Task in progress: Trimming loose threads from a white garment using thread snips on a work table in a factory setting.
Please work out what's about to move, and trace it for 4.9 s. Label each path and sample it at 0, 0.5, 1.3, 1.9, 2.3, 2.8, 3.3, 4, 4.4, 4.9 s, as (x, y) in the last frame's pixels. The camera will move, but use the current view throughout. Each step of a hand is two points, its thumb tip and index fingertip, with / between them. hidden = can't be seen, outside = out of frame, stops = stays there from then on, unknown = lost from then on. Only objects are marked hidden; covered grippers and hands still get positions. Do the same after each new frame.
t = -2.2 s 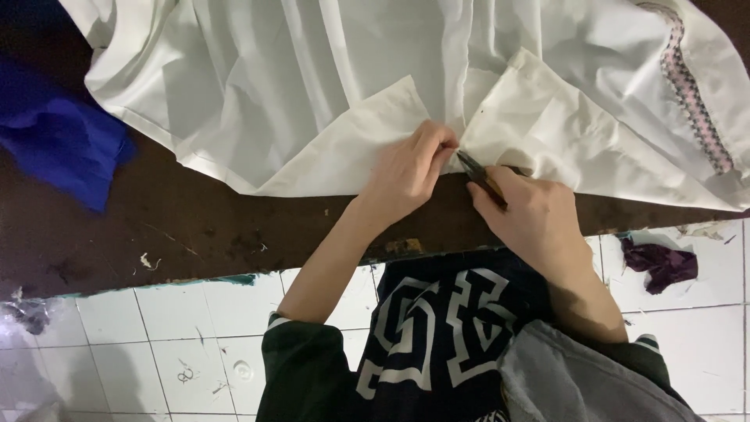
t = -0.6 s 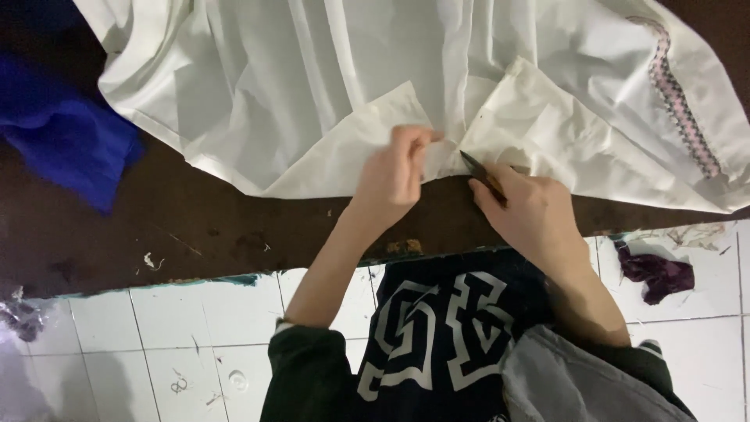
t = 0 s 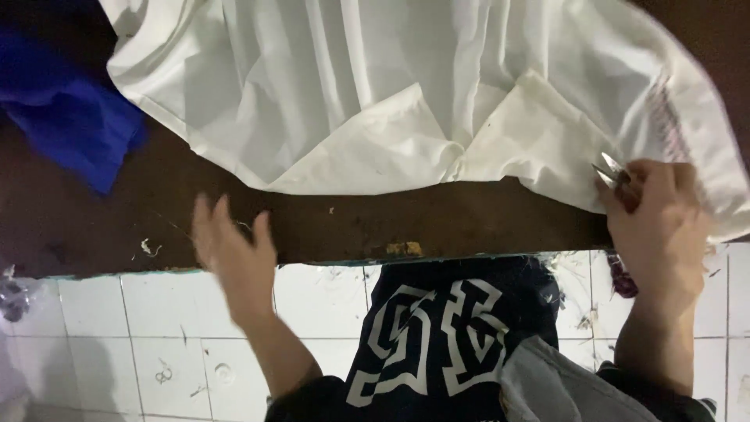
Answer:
white garment with embroidered trim: (404, 91) (415, 81) (405, 91) (366, 123) (360, 120) (353, 116) (353, 117) (347, 114) (354, 113) (346, 113)
thread snips: (618, 178) (605, 158) (583, 120) (503, 189) (464, 191) (478, 156) (454, 136) (487, 142) (536, 65) (526, 66)
left hand: (262, 214)/(229, 198) (425, 253)/(429, 232) (389, 201)/(373, 155) (345, 198)/(327, 183) (424, 117)/(421, 117) (411, 117)/(419, 116) (411, 113)/(419, 119) (405, 124)/(413, 131) (404, 209)/(409, 225) (227, 245)/(186, 244)
right hand: (602, 187)/(633, 171) (721, 131)/(749, 144) (577, 128)/(586, 77) (509, 195)/(494, 168) (473, 176)/(461, 166) (473, 169)/(479, 145) (459, 146)/(478, 139) (481, 161)/(491, 157) (526, 86)/(547, 70) (516, 76)/(526, 54)

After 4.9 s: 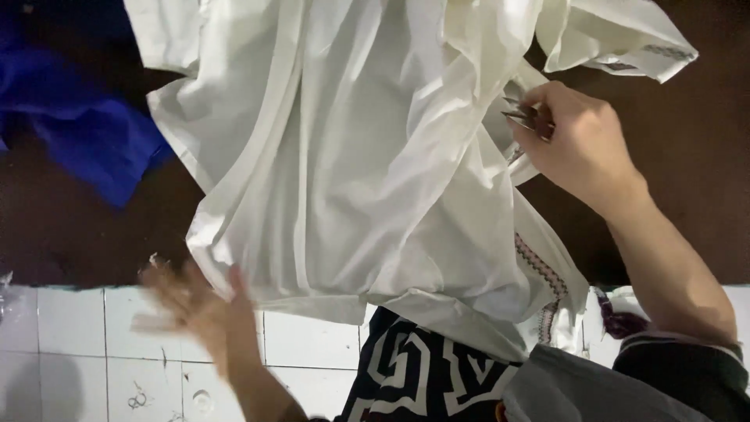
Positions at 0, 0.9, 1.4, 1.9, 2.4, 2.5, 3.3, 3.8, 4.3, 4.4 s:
white garment with embroidered trim: (369, 147) (383, 139) (349, 113) (320, 19) (390, 80) (388, 86) (398, 87) (385, 93) stops
thread snips: (529, 117) (595, 71) (620, 118) (644, 165) (669, 212) (645, 213) (604, 190) (523, 211) (529, 207) (546, 200)
white thread clump: hidden hidden (589, 64) (569, 62) (521, 193) (521, 193) (521, 199) (505, 170) (496, 168) (473, 179)
left hand: (241, 262)/(200, 259) (526, 307)/(522, 292) (330, 202)/(331, 196) (180, 88)/(182, 87) (293, 187)/(288, 178) (394, 188)/(400, 170) (511, 186)/(515, 187) (505, 179)/(508, 172) (498, 175)/(500, 170) (475, 182)/(477, 179)
right hand: (519, 125)/(529, 108) (571, 66)/(566, 69) (693, 6)/outside (714, 80)/(737, 49) (632, 213)/(677, 173) (614, 207)/(645, 175) (579, 195)/(608, 167) (517, 226)/(537, 217) (517, 214)/(528, 205) (528, 210)/(543, 202)

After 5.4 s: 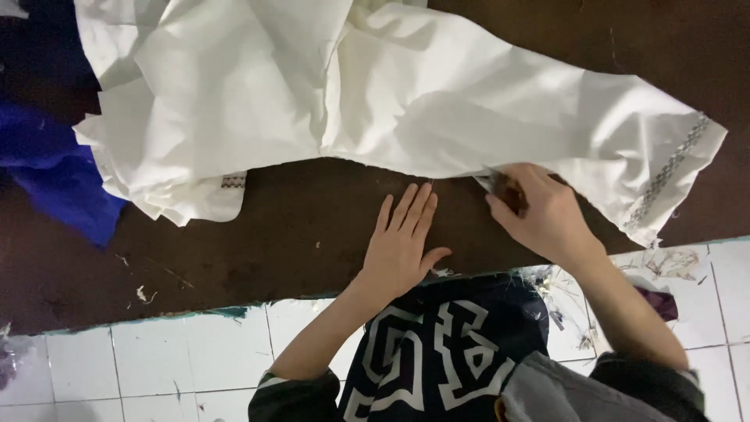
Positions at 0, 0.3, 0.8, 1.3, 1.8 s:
thread snips: (502, 188) (479, 145) (482, 139) (482, 140) (465, 160)
left hand: (454, 249)/(436, 194) (449, 244)/(436, 195) (425, 173)/(430, 145) (427, 155)/(429, 158) (418, 147)/(422, 153)
right hand: (485, 196)/(500, 171) (464, 160)/(492, 153) (470, 153)/(490, 127) (474, 153)/(489, 129) (461, 171)/(479, 164)

